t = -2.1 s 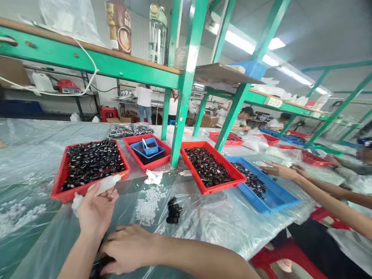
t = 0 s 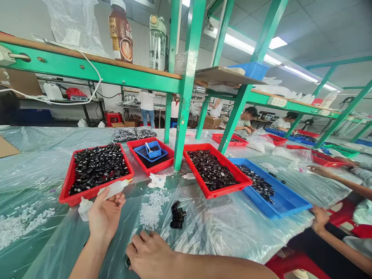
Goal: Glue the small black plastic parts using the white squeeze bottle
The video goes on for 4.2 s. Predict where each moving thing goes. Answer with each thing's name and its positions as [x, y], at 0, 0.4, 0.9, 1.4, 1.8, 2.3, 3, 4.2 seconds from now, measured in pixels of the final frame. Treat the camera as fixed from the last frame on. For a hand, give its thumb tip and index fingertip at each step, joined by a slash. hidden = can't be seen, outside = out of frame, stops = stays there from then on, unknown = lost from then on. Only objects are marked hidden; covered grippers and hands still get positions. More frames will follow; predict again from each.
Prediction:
white squeeze glue bottle: [115, 189] [114, 189] [115, 188] [114, 188] [113, 189] [115, 189] [116, 189] [125, 191]
small black plastic part: [128, 262] [132, 246] [147, 225] [153, 207] [151, 205] [155, 203] [156, 199] [175, 188]
left hand: [113, 187]/[113, 192] [113, 187]/[114, 191] [111, 186]/[113, 192] [109, 185]/[113, 189] [110, 186]/[112, 191] [112, 186]/[115, 191] [113, 185]/[115, 191] [124, 188]/[123, 193]
right hand: [127, 268]/[132, 250] [133, 254]/[130, 242] [142, 228]/[144, 232] [149, 210]/[149, 213] [153, 206]/[149, 208] [153, 202]/[153, 208] [150, 197]/[153, 202] [175, 186]/[171, 183]

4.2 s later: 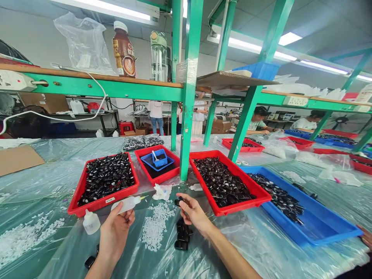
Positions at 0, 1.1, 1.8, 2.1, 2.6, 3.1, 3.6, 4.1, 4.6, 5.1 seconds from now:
small black plastic part: [179, 202] [188, 202] [190, 204] [190, 203] [191, 201] [191, 202] [192, 197] [191, 198] [189, 197] [186, 195]
right hand: [179, 200]/[176, 196] [187, 205]/[184, 200] [188, 207]/[186, 203] [188, 206]/[185, 202] [190, 205]/[186, 201] [189, 202]/[186, 204] [192, 196]/[188, 198] [192, 200]/[187, 199] [190, 201]/[185, 201] [188, 198]/[182, 193]

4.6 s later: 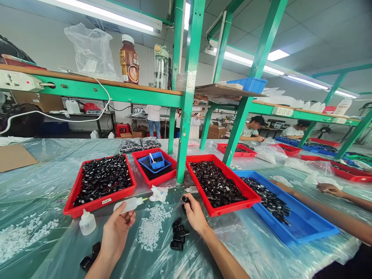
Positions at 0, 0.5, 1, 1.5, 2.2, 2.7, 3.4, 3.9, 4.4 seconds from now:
right hand: [186, 203]/[182, 203] [185, 200]/[178, 196] [183, 200]/[178, 194] [182, 200]/[177, 196] [183, 200]/[178, 198] [186, 199]/[181, 197] [186, 198]/[181, 194] [186, 200]/[181, 195] [185, 202]/[180, 199]

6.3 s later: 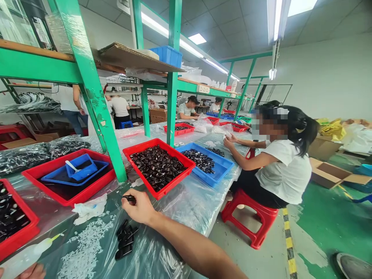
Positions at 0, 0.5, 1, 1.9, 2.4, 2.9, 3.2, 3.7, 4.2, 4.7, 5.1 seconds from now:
small black plastic part: [130, 198] [127, 194] [113, 208] [101, 221] [99, 222] [97, 227] [97, 228] [97, 228] stops
right hand: [123, 201]/[122, 203] [127, 199]/[119, 196] [115, 210]/[107, 206] [103, 225]/[99, 222] [102, 224]/[96, 221] [100, 227]/[92, 226] [99, 229]/[92, 227] [99, 228]/[92, 228] [95, 236]/[92, 230] stops

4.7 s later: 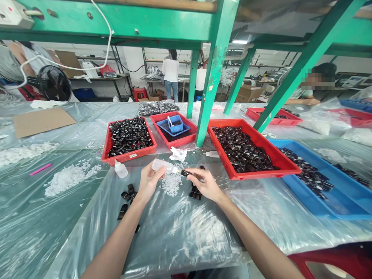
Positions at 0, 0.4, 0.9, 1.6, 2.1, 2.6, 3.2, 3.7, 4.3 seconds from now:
small black plastic part: [185, 173] [186, 173] [187, 173] [179, 182] [176, 187] [176, 187] [177, 184] [179, 181] [180, 181]
right hand: [187, 176]/[182, 171] [187, 175]/[183, 171] [188, 174]/[183, 171] [177, 186]/[178, 184] [174, 191]/[178, 188] [174, 191]/[178, 188] [174, 193]/[180, 185] [175, 189]/[181, 181] [177, 185]/[181, 181]

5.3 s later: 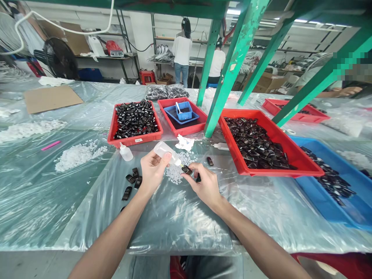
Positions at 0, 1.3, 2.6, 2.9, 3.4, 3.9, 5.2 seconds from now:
white squeeze glue bottle: [166, 153] [165, 152] [155, 147] [154, 147] [154, 147] [154, 147] [164, 151]
small black plastic part: [187, 170] [187, 168] [191, 160] [197, 157] [203, 158] hidden hidden
small black plastic part: [210, 161] [210, 161] [210, 161] [210, 161] [210, 161] [210, 161] [190, 167]
left hand: [171, 152]/[170, 156] [166, 148]/[169, 153] [153, 142]/[158, 151] [153, 142]/[157, 151] [154, 141]/[156, 152] [154, 142]/[156, 152] [165, 147]/[167, 154]
right hand: [183, 174]/[187, 170] [184, 172]/[188, 169] [192, 164]/[191, 162] [199, 161]/[198, 160] [207, 160]/[204, 158] [212, 159]/[209, 156] [186, 171]/[191, 167]

